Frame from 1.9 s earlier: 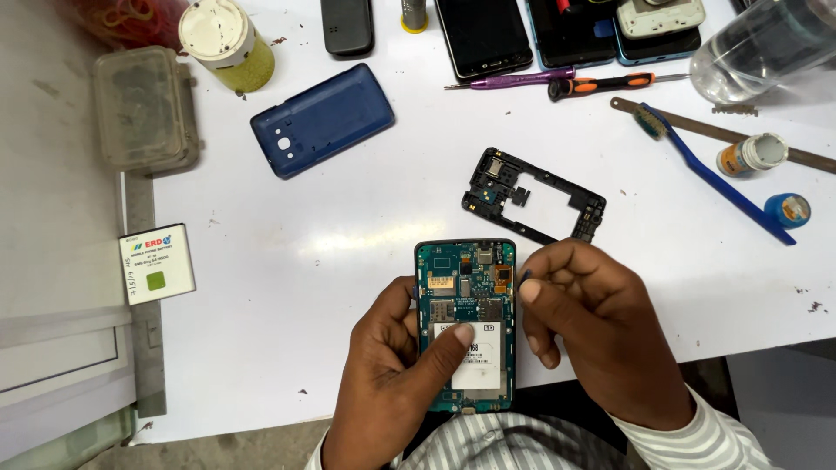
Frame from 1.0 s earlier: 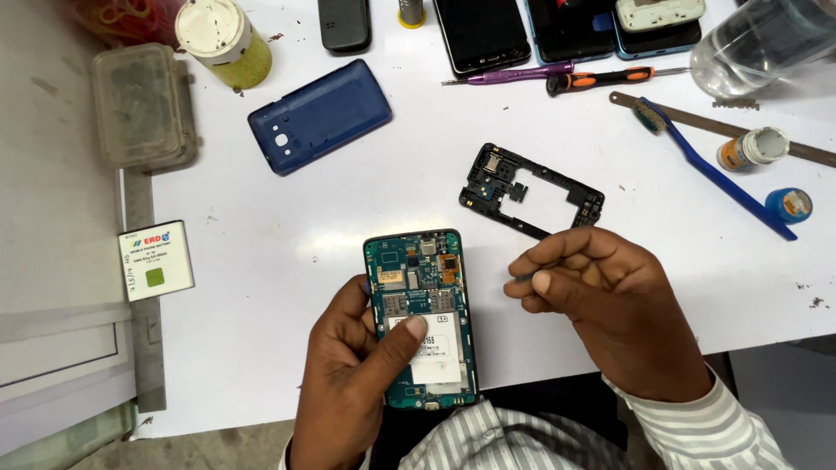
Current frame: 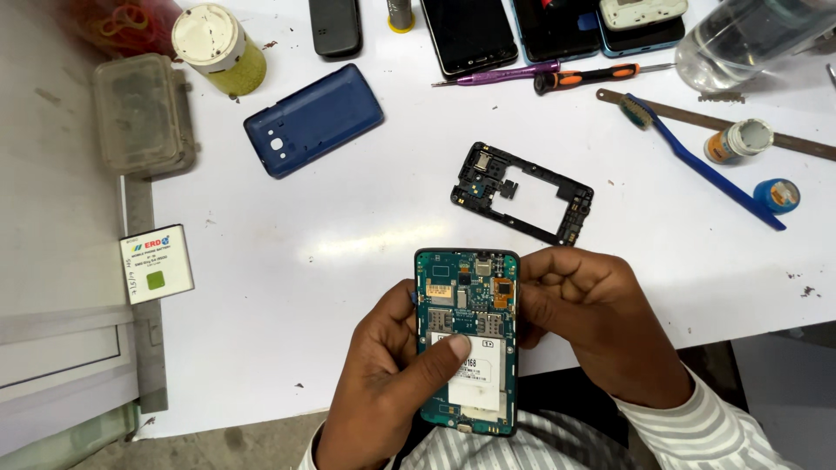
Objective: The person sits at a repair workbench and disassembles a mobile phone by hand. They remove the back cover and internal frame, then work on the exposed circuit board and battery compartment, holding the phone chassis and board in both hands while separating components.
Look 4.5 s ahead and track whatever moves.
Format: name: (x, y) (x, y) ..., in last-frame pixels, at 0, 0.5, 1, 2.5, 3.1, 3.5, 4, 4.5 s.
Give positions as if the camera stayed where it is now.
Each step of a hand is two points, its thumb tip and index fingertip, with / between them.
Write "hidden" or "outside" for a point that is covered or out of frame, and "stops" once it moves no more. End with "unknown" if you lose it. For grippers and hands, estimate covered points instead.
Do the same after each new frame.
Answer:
left hand: (461, 341)/(463, 294) (456, 333)/(454, 292) (455, 333)/(453, 296) (472, 337)/(461, 300) stops
right hand: (521, 291)/(505, 280) (553, 278)/(543, 272) (545, 283)/(525, 285) (529, 289)/(520, 300) (519, 291)/(518, 290) (525, 293)/(523, 298) (524, 290)/(521, 290) (525, 291)/(522, 291)

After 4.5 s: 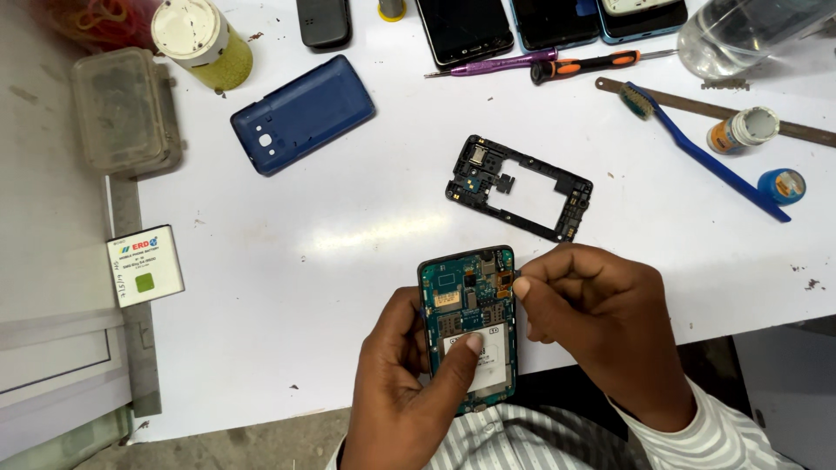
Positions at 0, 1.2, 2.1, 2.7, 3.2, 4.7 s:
opened phone with green circuit board: (469, 330) (475, 341) (490, 355) (456, 252) (437, 250) (436, 270)
black plastic phone midframe: (519, 188) (519, 188) (519, 188) (519, 188) (519, 188) (532, 210)
left hand: (474, 339)/(465, 300) (478, 340)/(470, 301) (488, 358)/(491, 328) (385, 301)/(417, 250) (377, 272)/(425, 244) (368, 277)/(410, 245)
right hand: (524, 286)/(521, 286) (544, 282)/(520, 292) (540, 281)/(516, 300) (548, 269)/(512, 256) (554, 272)/(528, 258) (557, 261)/(570, 183)

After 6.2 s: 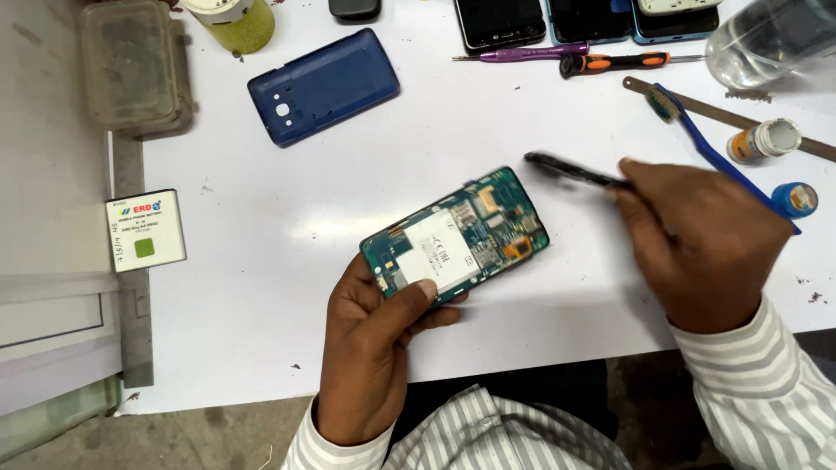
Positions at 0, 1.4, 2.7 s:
opened phone with green circuit board: (455, 239) (415, 265) (485, 252)
black plastic phone midframe: (585, 175) (583, 190) (581, 235)
left hand: (423, 283)/(423, 243) (426, 307)/(410, 240) (417, 252)/(481, 226)
right hand: (621, 186)/(635, 165) (590, 245)/(603, 224) (601, 259)/(593, 215)

